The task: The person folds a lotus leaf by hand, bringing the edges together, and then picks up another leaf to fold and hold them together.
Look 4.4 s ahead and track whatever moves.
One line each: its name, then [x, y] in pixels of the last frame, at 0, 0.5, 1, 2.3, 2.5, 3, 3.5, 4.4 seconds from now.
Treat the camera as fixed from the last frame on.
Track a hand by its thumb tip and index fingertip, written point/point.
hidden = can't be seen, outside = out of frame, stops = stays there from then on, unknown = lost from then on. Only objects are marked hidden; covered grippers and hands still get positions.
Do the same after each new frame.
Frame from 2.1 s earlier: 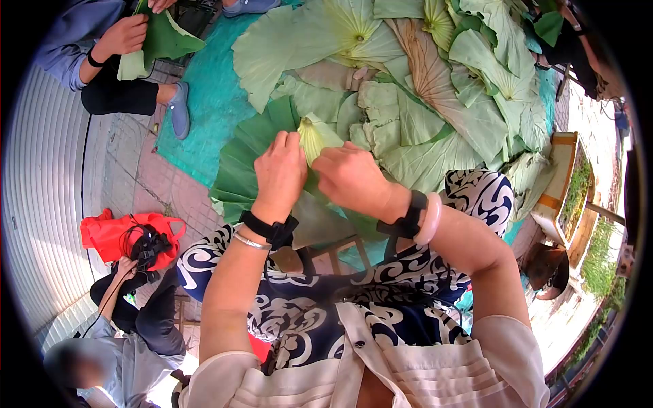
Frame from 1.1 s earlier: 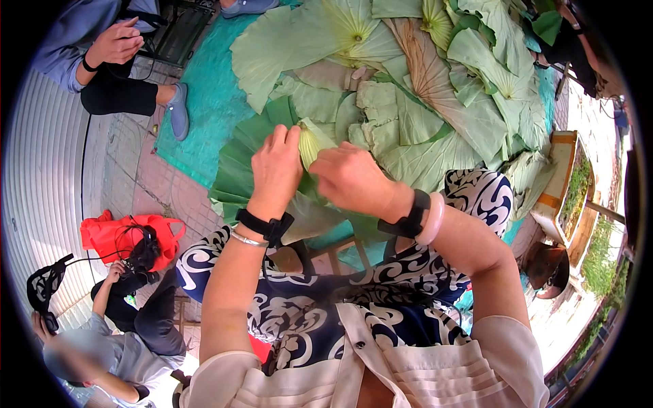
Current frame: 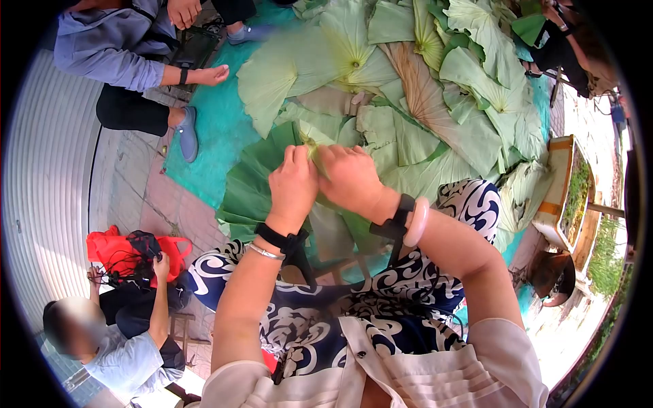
green lotus leaf: [326, 204] [330, 203] [327, 198] [330, 198] [330, 199] [336, 207] [338, 217] [340, 226]
left hand: [310, 161]/[306, 152] [312, 158]/[307, 142] [314, 163]/[310, 149] [315, 168]/[313, 161] [316, 169]/[314, 163] [318, 169]/[314, 163] [318, 177]/[314, 172] [315, 186]/[312, 182]
right hand: [325, 176]/[327, 157] [326, 163]/[328, 156] [328, 162]/[328, 152] [331, 168]/[334, 165] [331, 170]/[335, 168] [330, 168]/[338, 166] [331, 174]/[337, 171] [331, 189]/[330, 181]

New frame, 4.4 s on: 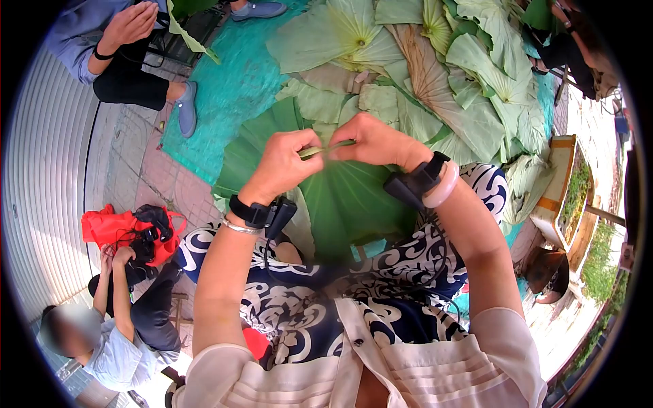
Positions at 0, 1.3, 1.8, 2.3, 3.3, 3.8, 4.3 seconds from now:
green lotus leaf: [342, 199] [339, 190] [336, 184] [343, 192] [327, 182] [328, 186] [335, 192]
left hand: [317, 156]/[314, 152] [322, 147]/[317, 139] [320, 147]/[315, 140] [317, 150]/[314, 150] [316, 145]/[313, 136] [317, 142]/[313, 140] [319, 139]/[312, 133]
right hand: [334, 159]/[333, 151] [332, 149]/[338, 145] [332, 148]/[334, 143] [332, 155]/[331, 147] [330, 143]/[333, 137] stops

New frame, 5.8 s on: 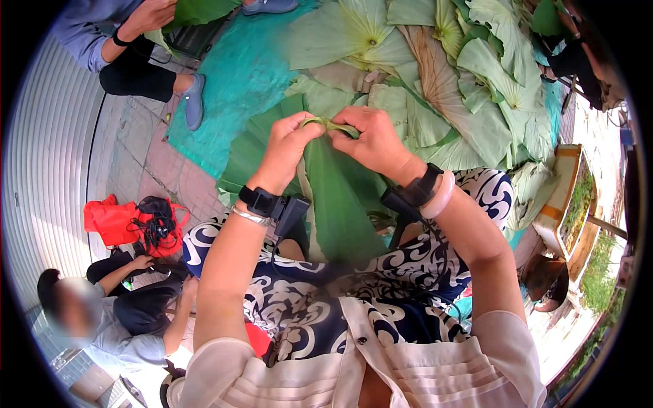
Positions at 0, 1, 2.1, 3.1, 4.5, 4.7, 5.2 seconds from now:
green lotus leaf: [335, 189] [341, 177] [315, 173] [311, 177] [326, 154] stops
torn lotus leaf piece: hidden hidden [365, 176] [359, 177] [357, 158] stops
left hand: [321, 126]/[322, 128] [325, 137]/[325, 132] [322, 143]/[323, 133] [313, 142]/[312, 136] [317, 133]/[317, 125] [319, 136]/[321, 127] [318, 138]/[324, 129]
right hand: [334, 135]/[337, 123] [337, 138]/[336, 130] [339, 127]/[340, 118] [338, 122]/[340, 119] [339, 144]/[343, 133] [342, 141]/[343, 133] [339, 144]/[338, 138]

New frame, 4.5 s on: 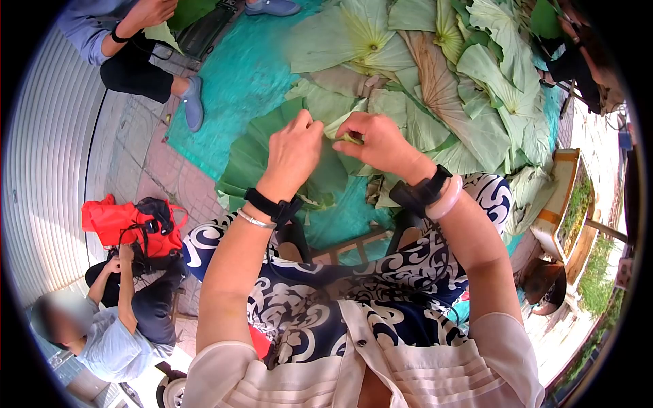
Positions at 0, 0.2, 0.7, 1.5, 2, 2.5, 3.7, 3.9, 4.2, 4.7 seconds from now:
green lotus leaf: [326, 158] [329, 159] [329, 160] [329, 144] [333, 117] [341, 121] [347, 121] [361, 121] [379, 119] [370, 151]
torn lotus leaf piece: [359, 163] [360, 163] [357, 167] [360, 164] [407, 168] stops
left hand: [319, 137]/[318, 129] [320, 140]/[322, 131] [319, 142]/[325, 134] [317, 138]/[316, 138] [312, 130]/[313, 128] [304, 124]/[307, 117] [304, 141]/[310, 128] [318, 152]/[323, 142] [338, 168]/[342, 153] [350, 126]/[347, 111]
right hand: [340, 149]/[344, 138] [343, 145]/[344, 137] [340, 148]/[339, 142] [345, 140]/[344, 133] [333, 150]/[339, 144] [393, 76]/[399, 66] [422, 51]/[421, 50] [418, 51]/[416, 48] [394, 73]/[390, 70] [365, 123]/[362, 116]

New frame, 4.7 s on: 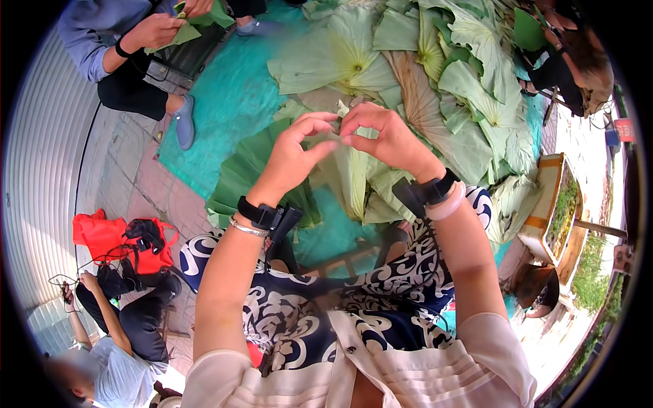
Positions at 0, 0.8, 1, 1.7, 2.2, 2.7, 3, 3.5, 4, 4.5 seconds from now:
green lotus leaf: [353, 168] [336, 171] [333, 172] [329, 172] [328, 175] [327, 177] stops
left hand: [335, 145]/[331, 132] [329, 147]/[324, 140] [331, 146]/[326, 146] [319, 136]/[322, 141] [327, 146]/[326, 144] [325, 146]/[321, 142] [322, 152]/[316, 147] [322, 153]/[320, 143] [320, 159]/[319, 151] [321, 159]/[320, 150]
right hand: [349, 143]/[346, 136] [341, 147]/[344, 137] [338, 148]/[340, 142] [334, 144]/[335, 136] [334, 148]/[337, 139] [334, 156]/[333, 143] [331, 154]/[331, 147] [332, 152]/[331, 148] [333, 156]/[333, 149] [332, 162]/[333, 147]

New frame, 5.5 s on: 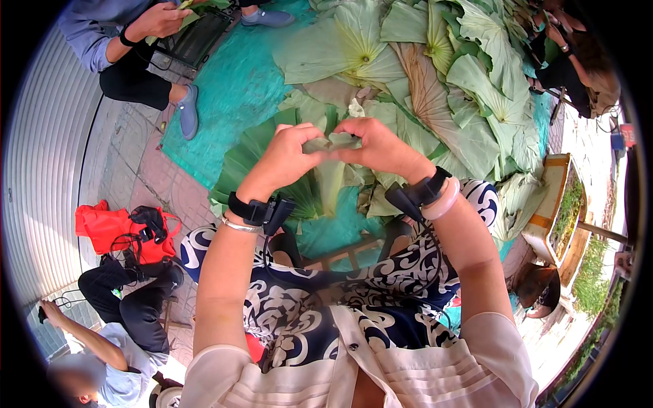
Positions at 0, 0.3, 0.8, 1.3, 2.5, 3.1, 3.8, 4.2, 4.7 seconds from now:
right hand: [336, 156]/[336, 140] [338, 156]/[339, 140] [340, 158]/[335, 145] [339, 159]/[336, 149] [336, 155]/[337, 146] [333, 165]/[330, 152] [336, 158]/[334, 146] [337, 155]/[335, 144] [334, 148]/[334, 136]

